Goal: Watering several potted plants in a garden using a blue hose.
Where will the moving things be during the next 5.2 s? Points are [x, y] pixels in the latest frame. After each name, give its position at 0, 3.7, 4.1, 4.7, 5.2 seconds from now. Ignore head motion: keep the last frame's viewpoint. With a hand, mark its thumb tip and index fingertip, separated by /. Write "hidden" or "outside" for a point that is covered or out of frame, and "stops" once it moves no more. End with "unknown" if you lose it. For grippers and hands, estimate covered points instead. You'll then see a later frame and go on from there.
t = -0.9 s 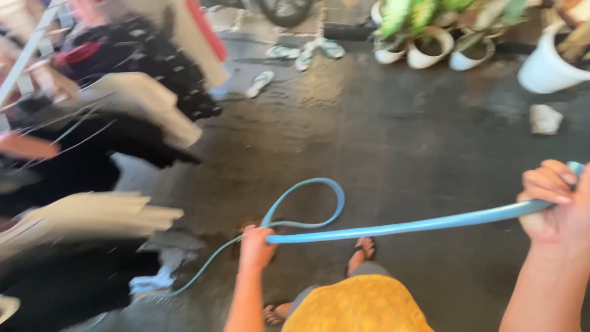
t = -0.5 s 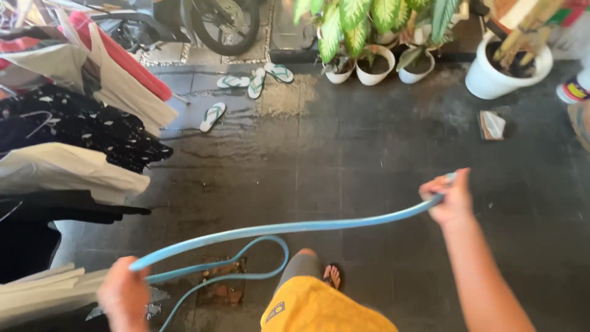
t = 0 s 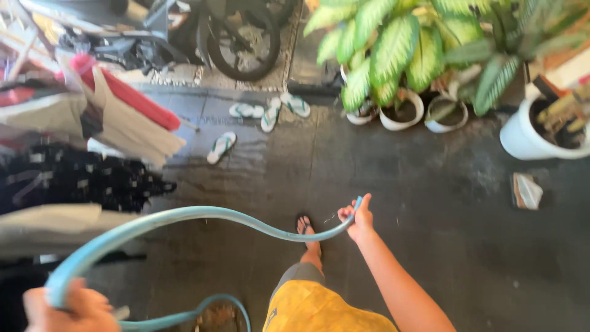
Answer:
blue garden hose: [198, 212] outside outside outside outside
left hand: [88, 259]/[95, 275] outside outside outside outside
right hand: [371, 194]/[354, 203] outside outside outside outside

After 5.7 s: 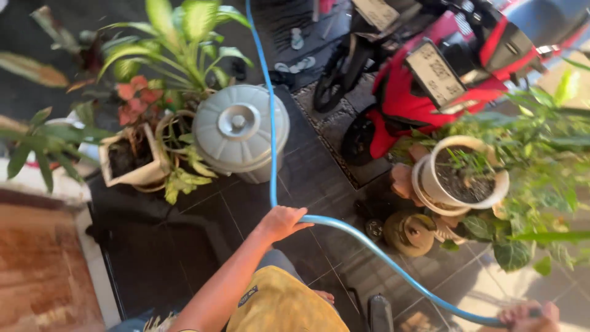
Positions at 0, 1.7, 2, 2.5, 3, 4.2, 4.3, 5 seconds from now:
blue garden hose: [318, 219] hidden hidden hidden [327, 180] [322, 118] [322, 115] [305, 93]

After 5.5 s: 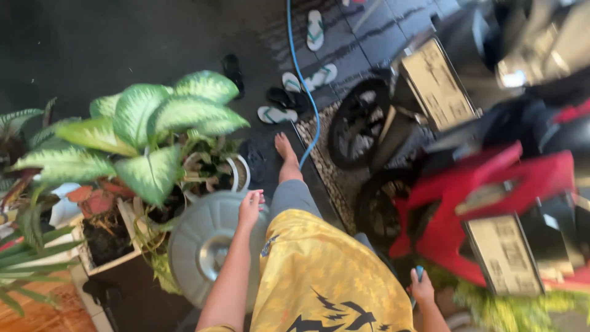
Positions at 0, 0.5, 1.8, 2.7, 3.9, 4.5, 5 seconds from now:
blue garden hose: [316, 120] [290, 53] [337, 35] [298, 9] [297, 67] [281, 51] outside
left hand: [258, 192]/[263, 191] [243, 96]/[248, 97] outside outside [234, 3]/[230, 16] [232, 2]/[232, 8] outside
right hand: [411, 267]/[413, 272] [377, 171]/[387, 177] [300, 64]/[297, 69] [237, 51]/[239, 55] [238, 69]/[237, 72] [223, 68]/[220, 74] [233, 23]/[240, 32]

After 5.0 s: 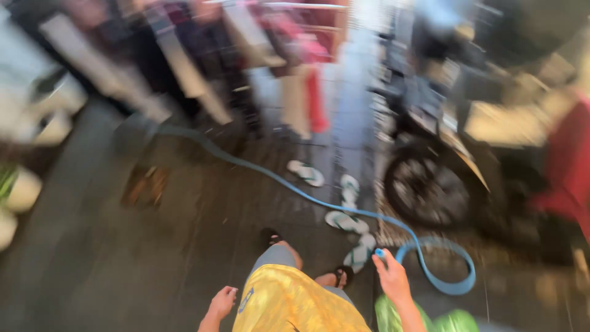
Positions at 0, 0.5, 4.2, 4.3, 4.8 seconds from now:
blue garden hose: [332, 207] [200, 182] [59, 85] [44, 83] [170, 150]
left hand: [238, 287]/[239, 290] outside [70, 84]/[65, 83] [68, 106]/[67, 108] [29, 153]/[35, 156]
right hand: [375, 257]/[377, 255] [271, 210]/[271, 204] [70, 5]/[71, 9] [57, 14]/[58, 18] [98, 250]/[96, 252]

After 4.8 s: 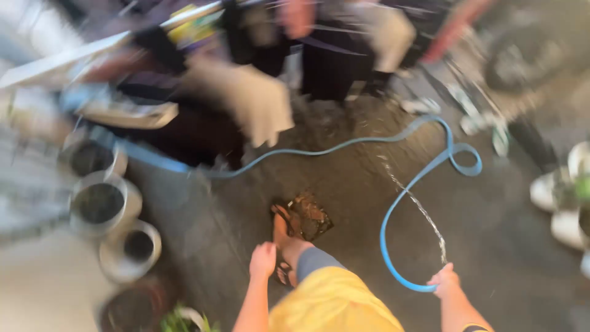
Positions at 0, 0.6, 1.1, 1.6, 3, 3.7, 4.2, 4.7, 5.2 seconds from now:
blue garden hose: [396, 138] [459, 118] [497, 113] [508, 94] [569, 47] [543, 73] [576, 51] outside outside
left hand: [274, 244]/[272, 245] [299, 306]/[287, 316] [357, 237]/[344, 243] [426, 116]/[416, 119] [518, 3]/[506, 3] [525, 31]/[529, 30] [577, 36]/[562, 38] outside outside
right hand: [451, 259]/[441, 266] [493, 295]/[489, 320] [521, 241]/[518, 260] [551, 174]/[543, 189] outside outside outside outside outside

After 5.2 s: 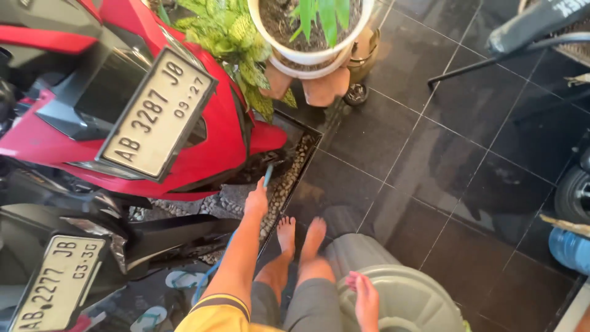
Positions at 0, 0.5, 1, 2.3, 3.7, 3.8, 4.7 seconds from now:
blue garden hose: [214, 269] [263, 225] [203, 230] [319, 171] [311, 192] [293, 200] [272, 219]
left hand: [264, 190]/[260, 177] [302, 144]/[293, 132] [289, 94]/[271, 74] [390, 58]/[366, 34] [383, 78]/[370, 57] [381, 82]/[366, 59] [392, 75]/[381, 62]
right hand: [358, 277]/[350, 272] [410, 198]/[401, 200] [363, 134]/[355, 141] [364, 54]/[359, 60] [369, 43]/[360, 36] [367, 45]/[358, 38] [386, 23]/[383, 16]

